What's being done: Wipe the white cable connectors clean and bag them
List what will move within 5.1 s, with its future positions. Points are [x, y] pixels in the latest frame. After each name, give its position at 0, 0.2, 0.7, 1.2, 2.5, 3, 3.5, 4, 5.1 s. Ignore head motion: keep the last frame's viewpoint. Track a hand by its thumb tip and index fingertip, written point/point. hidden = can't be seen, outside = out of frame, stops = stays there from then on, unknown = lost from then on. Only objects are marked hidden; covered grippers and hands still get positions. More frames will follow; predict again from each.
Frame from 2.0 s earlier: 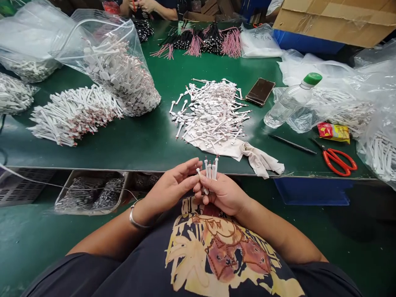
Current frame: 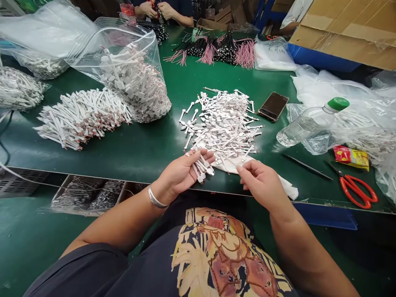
bunch of white cable connectors: [201, 166] [205, 170] [202, 169] [203, 169] [205, 169] [216, 195] [212, 189] [212, 191] [212, 199]
left hand: [201, 152]/[206, 151] [206, 157]/[211, 154] [210, 162]/[210, 152] [207, 160]/[209, 152] [210, 159]/[214, 154] [216, 210]/[234, 203] [205, 178]/[202, 150] [179, 187]/[181, 179] [200, 199]/[199, 196]
right hand: [237, 167]/[243, 178] [233, 171]/[239, 183] [210, 171]/[210, 180] [209, 174]/[209, 178] [211, 173]/[213, 181] [224, 195]/[204, 196] [210, 202]/[198, 196] [211, 207]/[198, 195] [203, 210]/[204, 217]

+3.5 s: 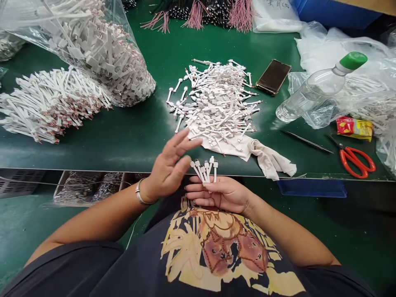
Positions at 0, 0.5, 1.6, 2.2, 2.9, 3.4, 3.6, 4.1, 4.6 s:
bunch of white cable connectors: [206, 173] [206, 175] [205, 183] hidden hidden hidden hidden hidden hidden
clear zip bag of white connectors: [102, 51] [102, 51] [102, 51] [102, 51] [99, 52] [95, 52] [101, 57] [103, 64] [80, 56]
left hand: [195, 162]/[190, 131] [169, 174]/[171, 165] [192, 184]/[191, 181] outside [61, 43]/[18, 3] [19, 49]/[18, 44] [17, 54]/[22, 51] outside outside
right hand: [204, 186]/[191, 181] [205, 191]/[192, 180] [194, 195]/[197, 202] [200, 212]/[190, 206] [206, 210]/[196, 206] [189, 132]/[183, 119] [139, 49]/[118, 22] [113, 29]/[121, 19] outside

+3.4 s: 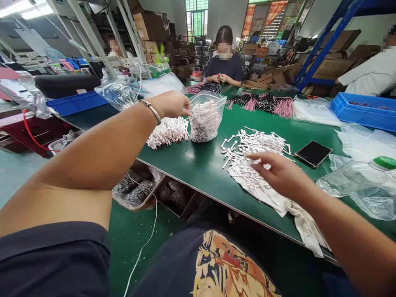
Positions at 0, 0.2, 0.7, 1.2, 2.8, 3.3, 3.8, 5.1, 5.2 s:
clear zip bag of white connectors: [205, 116] [206, 118] [204, 120] [200, 117] [200, 135] [199, 135] [198, 128] [198, 122] [198, 121]
left hand: [193, 116]/[188, 112] [190, 117]/[187, 114] [185, 110]/[181, 113] [174, 95]/[171, 96] [188, 128]/[189, 129] [204, 123]/[200, 111] [192, 119]/[189, 110] [194, 108]/[189, 107] [198, 109]/[191, 106]
right hand: [250, 166]/[244, 158] [235, 124]/[230, 114] [219, 111]/[225, 109] [212, 99]/[227, 97] [206, 104]/[207, 105] [218, 110]/[212, 110] [205, 110]/[213, 109] [214, 104]/[216, 99] [216, 106]/[212, 97]

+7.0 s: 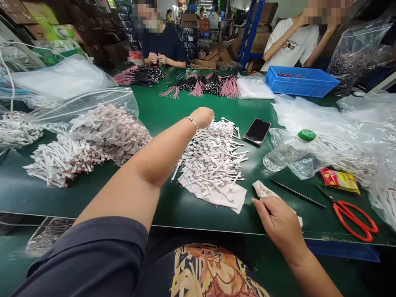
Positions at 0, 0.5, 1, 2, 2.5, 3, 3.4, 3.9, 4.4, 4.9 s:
crumpled white wiping cloth: [270, 196] [271, 195] [271, 195] [271, 195] [272, 197] [276, 208] stops
bunch of white cable connectors: hidden hidden hidden hidden hidden hidden [198, 187] [192, 192] [158, 213] [183, 185]
left hand: [215, 121]/[212, 120] [228, 134]/[220, 127] [222, 121]/[228, 118] [217, 137]/[215, 136] [213, 135]/[212, 135] [203, 158]/[205, 155] [193, 185]/[195, 174] [188, 195]/[190, 189] [162, 196]/[163, 196] [192, 187]/[191, 186]
right hand: [255, 203]/[260, 212] [259, 203]/[261, 210] [261, 205]/[262, 211] [263, 205]/[263, 212] [264, 206]/[265, 216] [241, 197]/[240, 191] [207, 197]/[203, 192] [206, 203]/[202, 199] [201, 189]/[200, 191] [198, 185]/[198, 185]

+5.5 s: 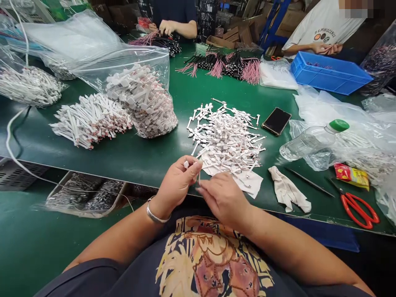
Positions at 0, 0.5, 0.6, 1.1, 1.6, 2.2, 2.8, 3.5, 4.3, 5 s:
bunch of white cable connectors: [188, 167] [180, 170] [180, 167] [185, 165] [179, 171] [178, 165] [185, 170] [172, 177] [182, 176] [175, 168]
left hand: [201, 162]/[199, 166] [192, 157]/[188, 158] [195, 160]/[191, 160] [204, 165]/[204, 160] [189, 161]/[190, 169] [195, 167]/[195, 156] [197, 163]/[194, 166] [187, 166]/[185, 165] [188, 160]/[187, 168] [193, 167]/[190, 162]
right hand: [203, 186]/[203, 186] [220, 153]/[219, 155] [219, 152]/[218, 154] [217, 163]/[211, 163] [200, 193]/[201, 190] [216, 163]/[220, 168] [203, 187]/[201, 192] [207, 149]/[204, 152] [197, 197]/[194, 196] [220, 157]/[218, 156]

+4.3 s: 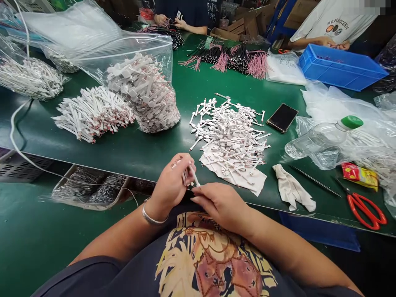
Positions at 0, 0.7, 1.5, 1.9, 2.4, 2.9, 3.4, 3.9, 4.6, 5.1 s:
bunch of white cable connectors: [184, 172] [178, 163] [185, 171] [184, 180] [196, 165] [183, 164] [182, 168] [181, 167] [183, 168] [193, 173]
left hand: [191, 156]/[189, 164] [196, 163]/[192, 158] [199, 165]/[198, 174] [189, 163]/[190, 164] [201, 168]/[202, 164] [201, 168]/[202, 166] [195, 157]/[194, 166] [198, 164]/[195, 160] [199, 167]/[197, 171] [196, 154]/[197, 160]
right hand: [199, 194]/[196, 192] [223, 154]/[221, 153] [206, 200]/[201, 200] [217, 165]/[220, 167] [216, 166]/[218, 168] [220, 175]/[217, 170] [202, 192]/[202, 199] [220, 163]/[223, 164] [224, 178]/[220, 176] [209, 174]/[209, 181]

